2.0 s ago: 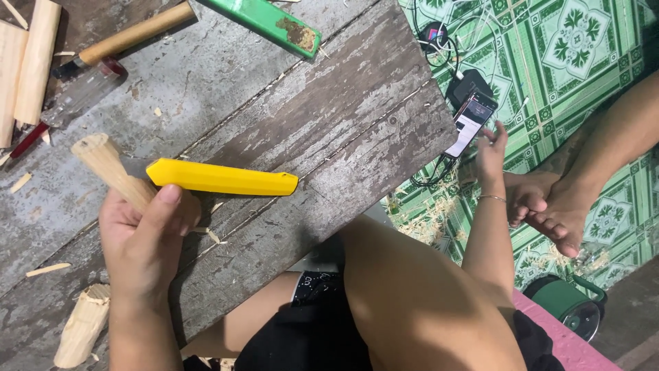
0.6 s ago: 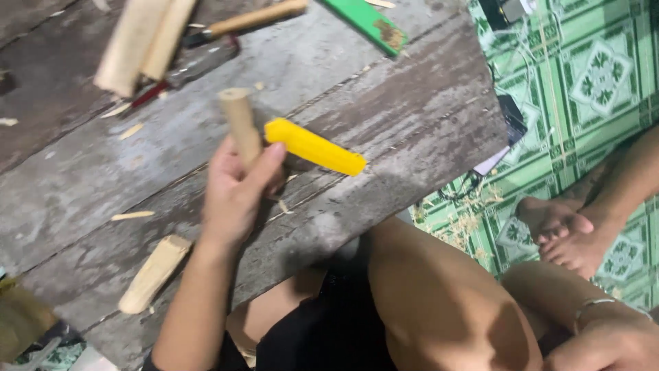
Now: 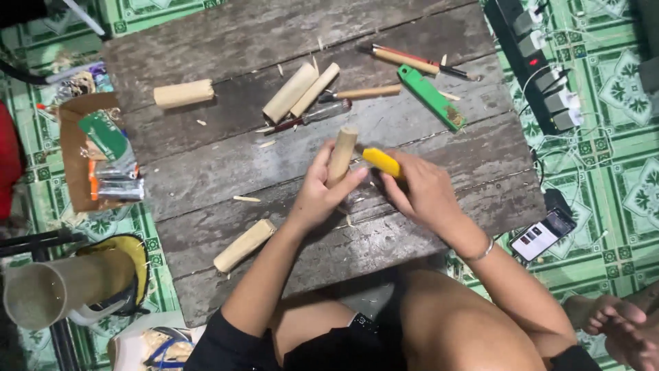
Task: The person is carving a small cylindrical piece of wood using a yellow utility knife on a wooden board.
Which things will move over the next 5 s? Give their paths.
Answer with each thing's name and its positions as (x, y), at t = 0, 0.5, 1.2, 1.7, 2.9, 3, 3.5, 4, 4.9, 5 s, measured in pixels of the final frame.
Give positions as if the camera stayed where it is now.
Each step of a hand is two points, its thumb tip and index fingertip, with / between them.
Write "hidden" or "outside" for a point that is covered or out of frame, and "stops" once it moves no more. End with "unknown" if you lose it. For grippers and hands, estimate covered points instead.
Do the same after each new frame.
small cylindrical piece of wood: (341, 157) (340, 168) (334, 172) (332, 168) (331, 159) (332, 158) (328, 158) (332, 158) stops
yellow utility knife: (387, 165) (382, 182) (376, 172) (375, 168) (365, 179) (367, 177) (379, 158) (363, 180) (382, 155) (384, 152)
left hand: (366, 173)/(356, 148) (364, 187)/(348, 141) (361, 181)/(344, 137) (360, 177)/(343, 137) (313, 160)/(326, 133) (317, 162)/(328, 133) (353, 180)/(327, 130) (357, 186)/(332, 129) (357, 184)/(340, 135) (357, 184)/(337, 134)
right hand: (385, 178)/(385, 155) (380, 192)/(375, 161) (375, 186)/(369, 154) (373, 183)/(366, 151) (363, 189)/(356, 166) (364, 187)/(356, 163) (374, 173)/(369, 144) (364, 190)/(355, 165) (376, 168)/(375, 139) (377, 167)/(376, 136)

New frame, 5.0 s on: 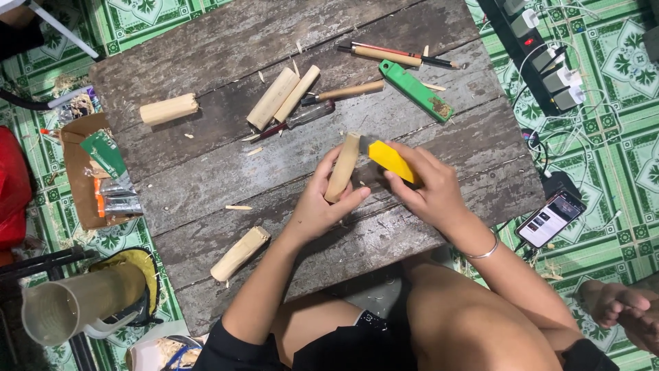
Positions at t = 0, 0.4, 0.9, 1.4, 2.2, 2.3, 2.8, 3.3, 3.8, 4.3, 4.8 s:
small cylindrical piece of wood: (343, 168) (344, 163) (345, 164) (346, 159) (344, 152) (344, 151) (351, 149) (349, 146) (349, 147) (349, 146) (351, 156)
yellow utility knife: (393, 162) (381, 178) (387, 168) (383, 171) (391, 160) (383, 171) (383, 168) (380, 166) (381, 173) (381, 166) (398, 150)
left hand: (364, 192)/(347, 141) (366, 190)/(342, 137) (367, 192)/(343, 134) (366, 189)/(342, 131) (345, 175)/(342, 141) (342, 175)/(342, 140) (346, 175)/(344, 141) (344, 171)/(341, 138) (344, 172)/(339, 139) (344, 170)/(339, 136) (352, 176)/(345, 143)
right hand: (386, 176)/(386, 145) (378, 188)/(375, 164) (383, 183)/(380, 155) (379, 183)/(376, 158) (388, 173)/(387, 143) (381, 182)/(378, 153) (379, 181)/(378, 154) (379, 180)/(378, 152) (379, 183)/(378, 159) (381, 178)/(379, 149) (392, 164)/(398, 134)

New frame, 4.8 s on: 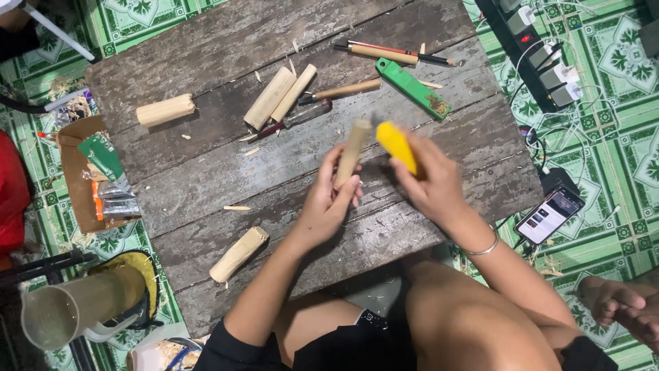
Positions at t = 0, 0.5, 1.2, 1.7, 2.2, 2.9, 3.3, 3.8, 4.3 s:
small cylindrical piece of wood: (351, 155) (344, 159) (345, 167) (344, 166) (346, 166) (346, 166) (345, 167) (340, 167) (347, 167)
yellow utility knife: (397, 148) (380, 177) (381, 180) (381, 181) (382, 180) stops
left hand: (352, 175)/(345, 142) (352, 187)/(340, 148) (364, 191)/(343, 146) (363, 190)/(340, 140) (364, 190)/(340, 141) (366, 186)/(339, 137) stops
right hand: (392, 163)/(397, 132) (377, 189)/(376, 165) (378, 191)/(375, 168) (380, 191)/(377, 168) (380, 189)/(377, 168) (381, 186)/(378, 164) stops

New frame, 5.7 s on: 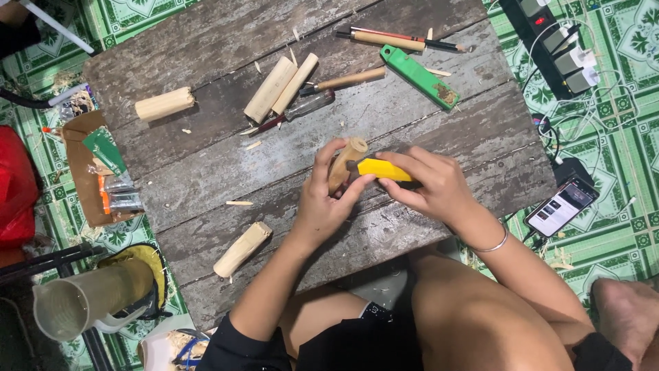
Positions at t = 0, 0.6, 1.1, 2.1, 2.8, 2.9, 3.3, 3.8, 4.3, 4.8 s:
small cylindrical piece of wood: (345, 165) (346, 168) (347, 162) (348, 167) (348, 165) (349, 165) (347, 168) (342, 172) (343, 160) (326, 147)
yellow utility knife: (386, 170) (388, 171) (383, 177) (386, 174) (387, 177) (386, 178) (386, 176) (388, 173) (379, 188) (400, 170)
left hand: (367, 179)/(343, 140) (370, 182)/(345, 141) (372, 185)/(343, 132) (370, 185)/(345, 136) (373, 185)/(344, 130) (373, 186)/(345, 130) (369, 186)/(348, 136) (376, 182)/(356, 161) (346, 172)/(348, 143) (319, 151)/(313, 131)
right hand: (383, 180)/(380, 157) (384, 181)/(381, 157) (383, 187)/(380, 166) (384, 184)/(379, 163) (383, 187)/(378, 166) (383, 188)/(377, 167) (383, 186)/(378, 165) (384, 184)/(380, 162) (378, 195)/(374, 173) (395, 180)/(397, 153)

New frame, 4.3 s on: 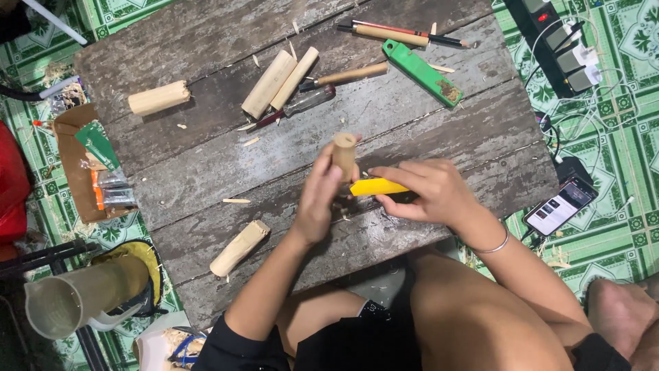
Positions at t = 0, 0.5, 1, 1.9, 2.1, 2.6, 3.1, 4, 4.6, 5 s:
small cylindrical piece of wood: (345, 158) (328, 144) (345, 146) (349, 156) (349, 161) (354, 162) (348, 166) stops
yellow utility knife: (381, 187) (403, 168) (400, 158) (393, 166) (392, 166) (390, 170) stops
left hand: (348, 170)/(350, 140) (320, 148)/(314, 127) (352, 164)/(330, 122) (354, 173)/(348, 130) (354, 173)/(350, 125) (356, 177)/(350, 130) (361, 185)/(351, 138) (373, 183)/(357, 138) (372, 181)/(356, 137) (376, 180)/(357, 128)
right hand: (380, 194)/(376, 171) (397, 178)/(400, 150) (399, 169)/(403, 145) (393, 175)/(392, 148) (389, 174)/(389, 150) (386, 182)/(385, 158) stops

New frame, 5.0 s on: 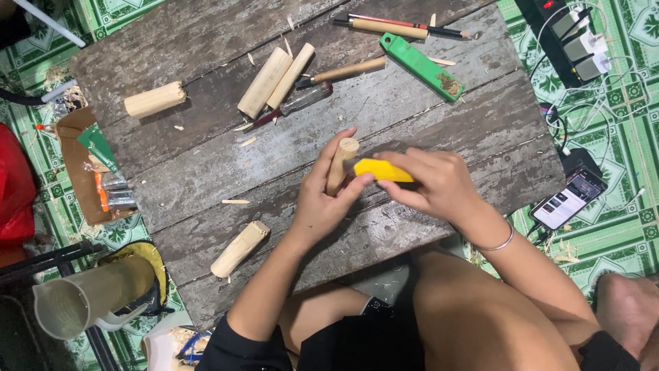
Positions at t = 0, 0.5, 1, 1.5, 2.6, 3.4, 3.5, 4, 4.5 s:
yellow utility knife: (384, 171) (382, 173) (385, 173) (384, 174) (388, 173) (381, 186) (383, 178) stops
left hand: (373, 179)/(353, 127) (371, 185)/(357, 136) (372, 188)/(355, 140) (373, 188)/(354, 140) (381, 186)/(361, 149) (378, 188)/(362, 146) (376, 184)/(348, 126) (375, 191)/(359, 133) (375, 188)/(358, 148)
right hand: (382, 180)/(380, 155) (381, 182)/(379, 161) (382, 183)/(379, 161) (382, 183)/(380, 161) (384, 183)/(381, 160) (380, 194)/(378, 170) (381, 187)/(378, 164) stops

